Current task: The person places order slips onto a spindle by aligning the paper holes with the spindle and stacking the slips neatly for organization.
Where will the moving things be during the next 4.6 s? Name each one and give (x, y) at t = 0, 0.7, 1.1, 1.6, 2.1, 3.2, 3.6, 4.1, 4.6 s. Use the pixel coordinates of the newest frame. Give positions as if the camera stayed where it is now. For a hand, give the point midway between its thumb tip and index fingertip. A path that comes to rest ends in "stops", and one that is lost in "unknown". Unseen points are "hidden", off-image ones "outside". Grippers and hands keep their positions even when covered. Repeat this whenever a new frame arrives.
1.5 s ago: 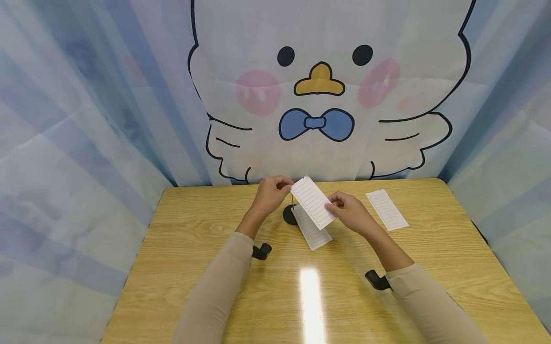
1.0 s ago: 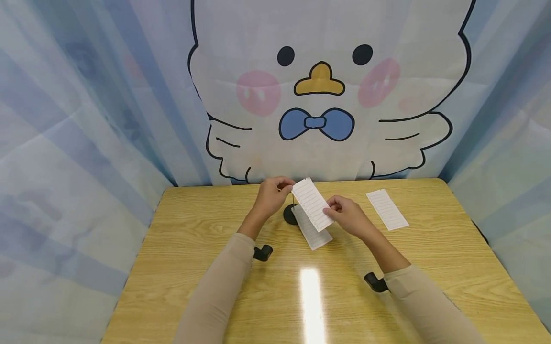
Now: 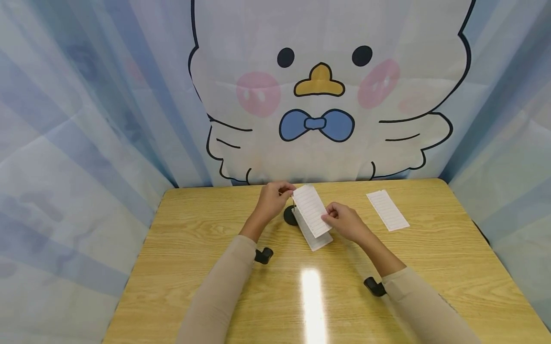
white lined order slip: (312, 210) (311, 219) (312, 224) stops
left hand: (296, 190) (295, 200) (295, 204) (296, 207) (296, 206) (294, 211) stops
right hand: (325, 216) (325, 223) (325, 228) (326, 230) (328, 231) (378, 210) (395, 212) (399, 219) (401, 220)

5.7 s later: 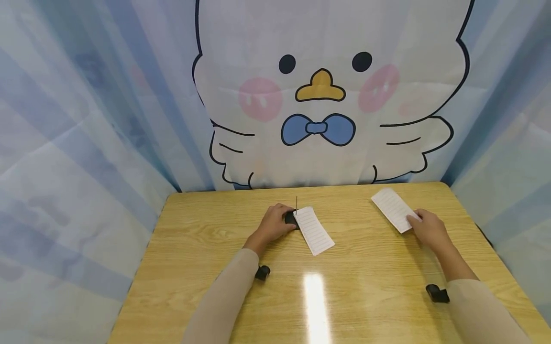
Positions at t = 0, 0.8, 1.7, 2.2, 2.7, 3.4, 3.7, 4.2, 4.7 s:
white lined order slip: (395, 210) (390, 195) (371, 184) (355, 186) (343, 188) (329, 196) (324, 199) (320, 205) (320, 207)
left hand: (297, 216) (294, 205) (317, 178) (324, 170) (319, 172) (308, 178) (304, 181) (300, 189) (300, 190)
right hand: (411, 214) (402, 202) (386, 191) (371, 193) (360, 191) (344, 200) (340, 204) (336, 211) (334, 212)

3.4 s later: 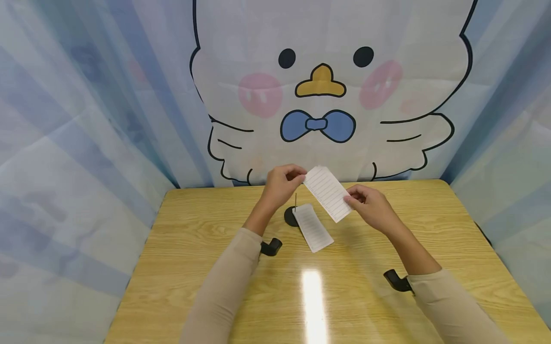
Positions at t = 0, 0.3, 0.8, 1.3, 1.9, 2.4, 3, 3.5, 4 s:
white lined order slip: (329, 193) (324, 197) (320, 203) (319, 205) (318, 205) (318, 206) (316, 207) (316, 211) (314, 217)
left hand: (308, 176) (304, 179) (299, 186) (299, 187) (299, 188) (299, 189) (299, 188) (299, 192) (298, 197)
right hand: (344, 198) (339, 202) (335, 208) (334, 210) (334, 210) (333, 211) (330, 214) (330, 217) (328, 223)

